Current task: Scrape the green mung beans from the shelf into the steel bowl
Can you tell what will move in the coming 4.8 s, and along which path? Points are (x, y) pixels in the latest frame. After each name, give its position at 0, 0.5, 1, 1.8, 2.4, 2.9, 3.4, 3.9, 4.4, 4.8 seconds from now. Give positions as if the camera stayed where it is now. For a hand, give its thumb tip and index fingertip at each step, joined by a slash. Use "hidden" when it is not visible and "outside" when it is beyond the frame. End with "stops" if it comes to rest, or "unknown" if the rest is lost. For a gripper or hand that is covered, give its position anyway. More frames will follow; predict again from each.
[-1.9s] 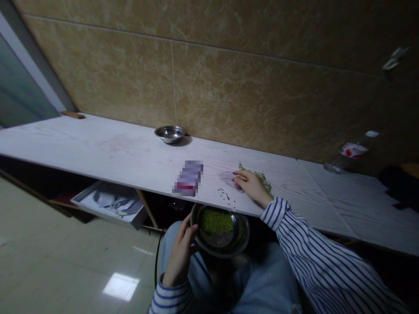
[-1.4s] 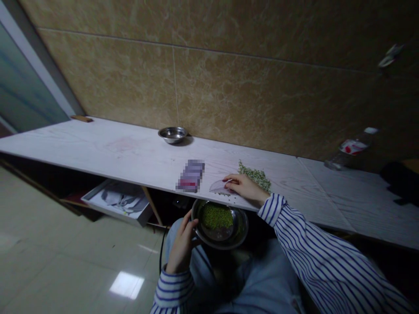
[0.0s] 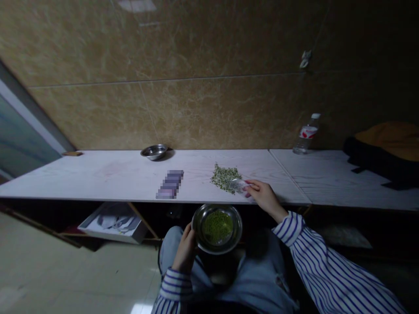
steel bowl with green mung beans: (217, 229) (219, 225) (222, 225) (223, 227) (225, 228) (227, 228) (228, 228) (230, 227) stops
clear plastic semicircular scraper: (240, 186) (251, 184) (252, 183) (236, 183) (231, 181) (233, 177) (234, 176) (233, 181) (248, 186) (246, 191)
left hand: (201, 227)/(201, 220) (203, 227)/(203, 219) (201, 226)/(203, 220) (204, 225)/(203, 219) (205, 225)/(205, 220) (206, 225)/(206, 220) (207, 226)/(208, 220) (209, 224)/(209, 218) (211, 224)/(211, 216) (213, 223)/(212, 217)
right hand: (243, 185)/(242, 181) (256, 183)/(256, 180) (256, 181)/(256, 178) (238, 182)/(236, 178) (236, 182)/(232, 178) (237, 174)/(233, 171) (237, 174)/(234, 170) (239, 180)/(235, 176) (252, 185)/(249, 182) (251, 190)/(247, 187)

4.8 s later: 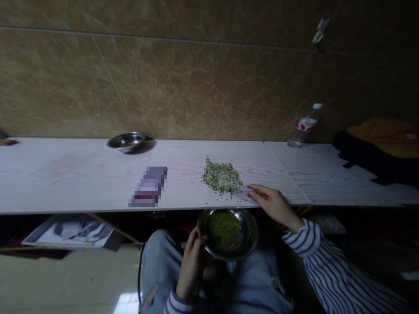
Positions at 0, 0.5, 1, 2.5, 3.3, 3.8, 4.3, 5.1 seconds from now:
steel bowl with green mung beans: (228, 234) (229, 233) (228, 233) (215, 231) (218, 232) stops
clear plastic semicircular scraper: (243, 194) (247, 198) (235, 198) (231, 196) (227, 182) (231, 180) (233, 184) (232, 190)
left hand: (205, 235)/(203, 224) (206, 235)/(205, 224) (205, 235)/(203, 223) (192, 235)/(190, 224) (197, 234)/(194, 224) stops
right hand: (250, 193)/(244, 187) (254, 197)/(249, 190) (242, 198)/(238, 191) (237, 198)/(232, 190) (234, 182)/(229, 176) (238, 181)/(233, 175) (240, 186)/(235, 180) (240, 192)/(235, 185)

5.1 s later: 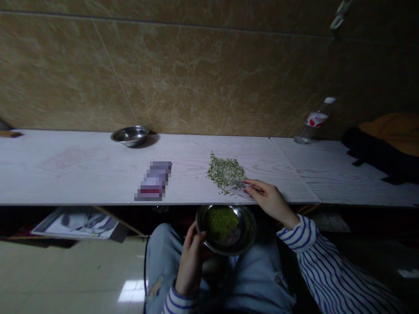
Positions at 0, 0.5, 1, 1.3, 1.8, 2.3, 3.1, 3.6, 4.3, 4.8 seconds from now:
clear plastic semicircular scraper: (238, 187) (244, 190) (247, 190) (247, 191) (240, 194) (240, 193) (241, 193) (239, 193) (236, 193) (237, 190)
right hand: (247, 188)/(241, 182) (252, 191)/(247, 185) (256, 192)/(250, 185) (256, 191)/(250, 185) (249, 194)/(243, 187) (248, 193)/(242, 186) (248, 193)/(244, 186) (247, 193)/(241, 187) stops

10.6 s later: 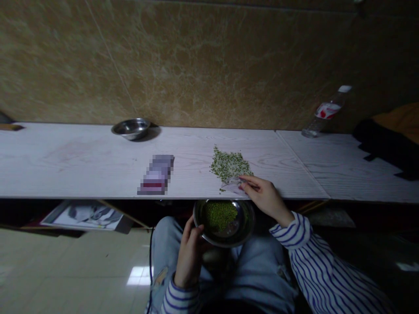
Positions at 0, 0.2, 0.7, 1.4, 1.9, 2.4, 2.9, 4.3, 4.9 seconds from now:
steel bowl with green mung beans: (224, 222) (221, 221) (226, 226) (229, 225) (232, 223) stops
clear plastic semicircular scraper: (234, 185) (231, 183) (233, 188) (233, 170) (235, 165) (246, 175) (258, 180) (246, 178) (237, 176)
left hand: (202, 223)/(199, 212) (200, 224)/(198, 212) (203, 226)/(200, 213) (207, 224)/(203, 214) (209, 222)/(205, 211) (210, 222)/(207, 211) (212, 223)/(209, 211) (213, 223)/(209, 211) (210, 223)/(206, 212)
right hand: (242, 184)/(236, 177) (240, 183)/(234, 176) (243, 188)/(236, 181) (241, 171)/(235, 165) (245, 165)/(239, 160) (255, 175)/(249, 170) (268, 181)/(263, 176) (254, 180)/(247, 175) (247, 178)/(241, 172)

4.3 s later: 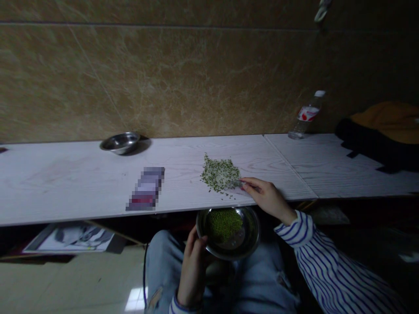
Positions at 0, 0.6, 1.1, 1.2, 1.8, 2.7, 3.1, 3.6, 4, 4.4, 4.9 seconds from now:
steel bowl with green mung beans: (228, 232) (226, 232) (226, 233) (225, 232) (226, 232) (226, 233) (223, 232) (217, 231) (217, 231) (228, 228) (218, 229)
clear plastic semicircular scraper: (236, 185) (227, 183) (227, 187) (227, 189) (231, 189) (232, 186) (223, 188) (217, 184) (220, 187) (229, 193) (216, 193)
left hand: (205, 234)/(202, 221) (202, 234)/(199, 222) (202, 234)/(199, 223) (202, 235)/(199, 223) (203, 234)/(199, 222) (204, 234)/(200, 223) (201, 234)/(198, 223) (196, 234)/(193, 222) (196, 232)/(193, 219) (207, 232)/(202, 220) (197, 233)/(194, 222)
right hand: (243, 186)/(237, 181) (236, 185)/(230, 179) (236, 187)/(229, 182) (237, 188)/(230, 183) (240, 187)/(233, 183) (239, 186)/(233, 181) (231, 187)/(224, 182) (225, 185)/(218, 180) (229, 187)/(223, 182) (238, 193)/(232, 186) (225, 192)/(219, 186)

